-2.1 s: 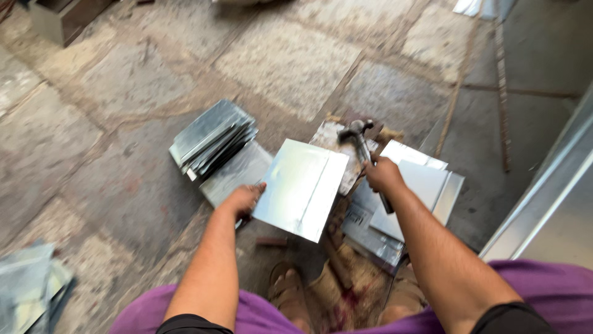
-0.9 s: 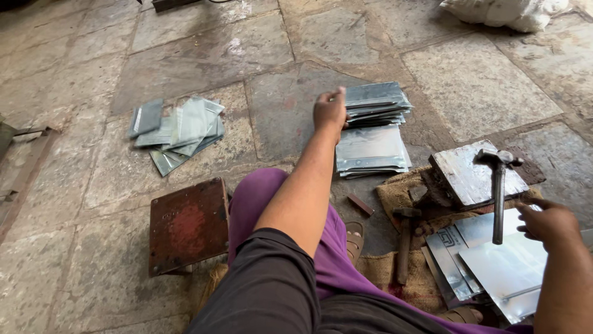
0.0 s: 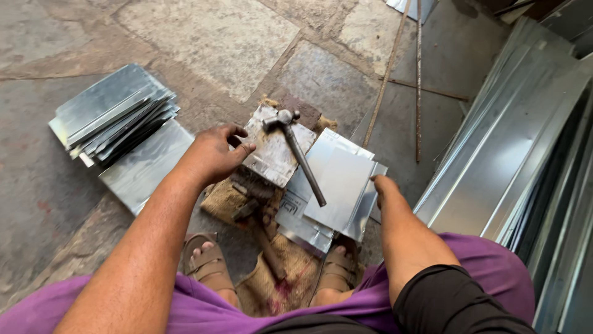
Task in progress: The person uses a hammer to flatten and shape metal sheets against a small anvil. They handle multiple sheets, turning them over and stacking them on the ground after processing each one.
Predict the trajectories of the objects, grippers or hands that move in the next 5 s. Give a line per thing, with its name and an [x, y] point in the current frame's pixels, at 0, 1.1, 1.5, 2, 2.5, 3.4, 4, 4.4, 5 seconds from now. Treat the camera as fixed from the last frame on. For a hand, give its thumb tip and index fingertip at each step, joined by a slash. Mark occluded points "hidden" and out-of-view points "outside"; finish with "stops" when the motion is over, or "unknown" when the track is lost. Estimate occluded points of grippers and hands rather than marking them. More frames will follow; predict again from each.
ball-peen hammer: [296, 150] [296, 150] [296, 150] [319, 139] [350, 104] [313, 122] [313, 145] [401, 125] [380, 127]
galvanized metal sheet: [345, 190] [355, 139] [274, 166] [260, 163] [260, 165] [264, 165] [263, 168] [264, 166] [267, 163]
left hand: [254, 147]/[243, 136] [299, 146]/[280, 139] [245, 144]/[225, 155] [238, 147]/[212, 150] [244, 154]/[218, 153] [250, 164]/[219, 153] [256, 178]/[230, 142] [259, 176]/[233, 141] [261, 173]/[236, 141]
right hand: [372, 175]/[380, 183] [406, 133]/[402, 134] [343, 157]/[352, 154] [334, 165]/[335, 172] [372, 154]/[378, 150] [350, 167]/[351, 160] [348, 180]/[350, 173] [392, 142]/[399, 149] [385, 154]/[389, 147]

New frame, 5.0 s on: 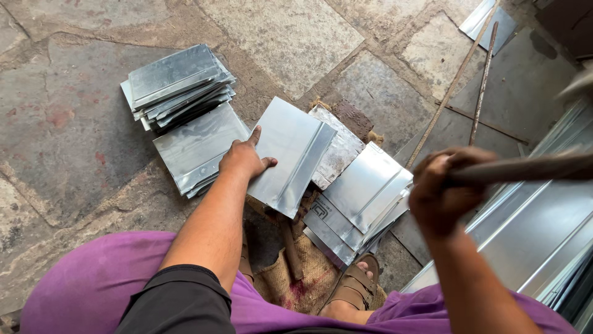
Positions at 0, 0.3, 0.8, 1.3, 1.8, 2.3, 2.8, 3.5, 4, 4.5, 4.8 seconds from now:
ball-peen hammer: [547, 167] [371, 143] [468, 148] [514, 132] [472, 87] [380, 135] [356, 154] [372, 136] [351, 162] [399, 158] [410, 115]
galvanized metal sheet: [288, 156] [291, 156] [292, 157] [295, 154] [299, 151] [299, 149] [298, 148] [297, 144] [297, 140] stops
left hand: [279, 164]/[257, 127] [281, 160]/[260, 123] [283, 163]/[261, 127] [285, 160]/[262, 126] [288, 165]/[263, 123] [291, 166]/[264, 123] [289, 162]/[263, 122] [292, 156]/[265, 119] [290, 151]/[261, 118] [291, 161]/[261, 122] [292, 155]/[260, 121]
right hand: [421, 167]/[426, 160] [374, 180]/[376, 174] [408, 150]/[404, 143] [452, 147]/[438, 148] [438, 124]/[433, 138] [377, 156]/[378, 153] [356, 169]/[362, 171] [371, 154]/[372, 152] [348, 178]/[357, 183] [368, 160]/[368, 159] [402, 144]/[397, 148]

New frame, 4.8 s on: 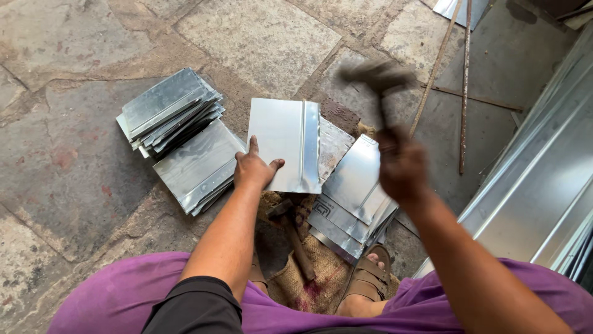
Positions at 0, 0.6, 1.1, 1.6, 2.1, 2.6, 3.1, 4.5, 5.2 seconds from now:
ball-peen hammer: [382, 107] [388, 103] [353, 139] [345, 160] [342, 174] [350, 175] [349, 175] [471, 128] [359, 133]
galvanized metal sheet: [284, 146] [286, 143] [286, 143] [286, 144] [284, 141] [286, 142] [286, 142] [292, 172] [292, 168]
left hand: [285, 162]/[249, 135] [283, 158]/[249, 135] [281, 158]/[252, 137] [278, 158]/[252, 137] [276, 157]/[251, 137] [277, 157]/[252, 138] [277, 156]/[246, 137] [284, 181]/[254, 145] [284, 177]/[255, 141]
right hand: [383, 135]/[381, 139] [389, 134]/[386, 136] [359, 160]/[361, 158] [352, 176]/[358, 174] [350, 187]/[355, 186] [355, 186]/[356, 184] [357, 190]/[358, 190] [386, 135]/[388, 131] [368, 144]/[369, 142]

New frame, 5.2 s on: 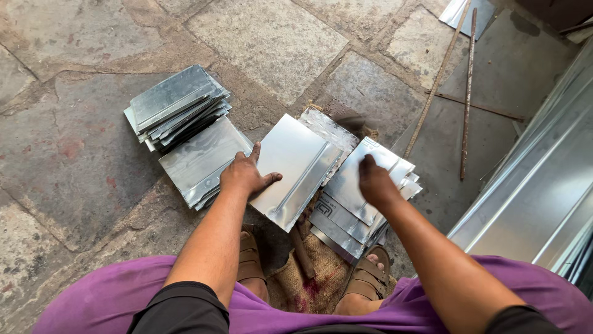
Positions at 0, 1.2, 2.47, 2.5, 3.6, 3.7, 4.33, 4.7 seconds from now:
ball-peen hammer: [359, 139] [341, 150] [365, 134] [371, 123] [358, 137] [369, 122] [358, 143] [374, 118]
right hand: [368, 151]/[369, 149] [361, 162]/[362, 150] [370, 161]/[373, 150] [376, 152]/[380, 142] [365, 163]/[369, 148] [368, 153]/[375, 140] [360, 169]/[363, 158] [369, 151]/[376, 144]

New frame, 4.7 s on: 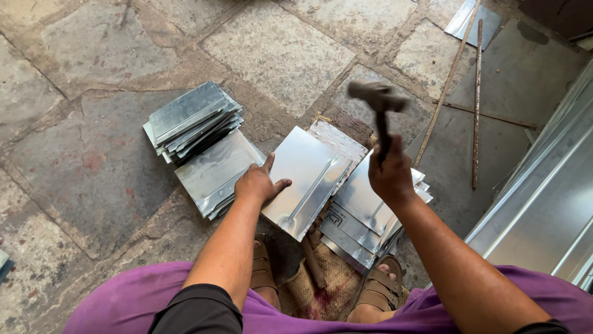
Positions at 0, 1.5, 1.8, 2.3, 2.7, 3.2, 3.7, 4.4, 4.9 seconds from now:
ball-peen hammer: [382, 123] [411, 108] [577, 146] [442, 104] [369, 162] [422, 133] [462, 113] [422, 149] [449, 121]
right hand: [377, 155]/[384, 148] [403, 145]/[406, 144] [456, 134]/[458, 125] [423, 147]/[427, 146] [380, 185]/[382, 176] [402, 148]/[418, 133] [430, 140]/[423, 141] [401, 160]/[393, 167] [430, 151]/[414, 155]

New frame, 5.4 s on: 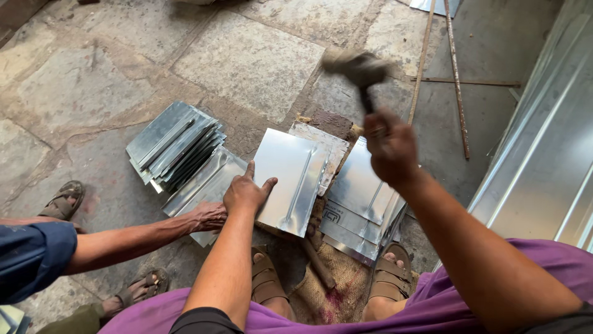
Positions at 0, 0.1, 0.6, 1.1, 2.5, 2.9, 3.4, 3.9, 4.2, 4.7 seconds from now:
ball-peen hammer: [365, 95] [397, 96] [378, 88] [340, 131] [397, 115] [346, 117] [333, 147] [333, 165] [360, 101] [346, 116]
right hand: [369, 125]/[366, 135] [383, 127]/[376, 139] [377, 125]/[372, 133] [346, 147]/[351, 157] [376, 140]/[372, 150] [356, 136]/[358, 152] [340, 156]/[344, 172] [341, 168]/[344, 181] [363, 136]/[356, 143] [356, 138]/[360, 151]

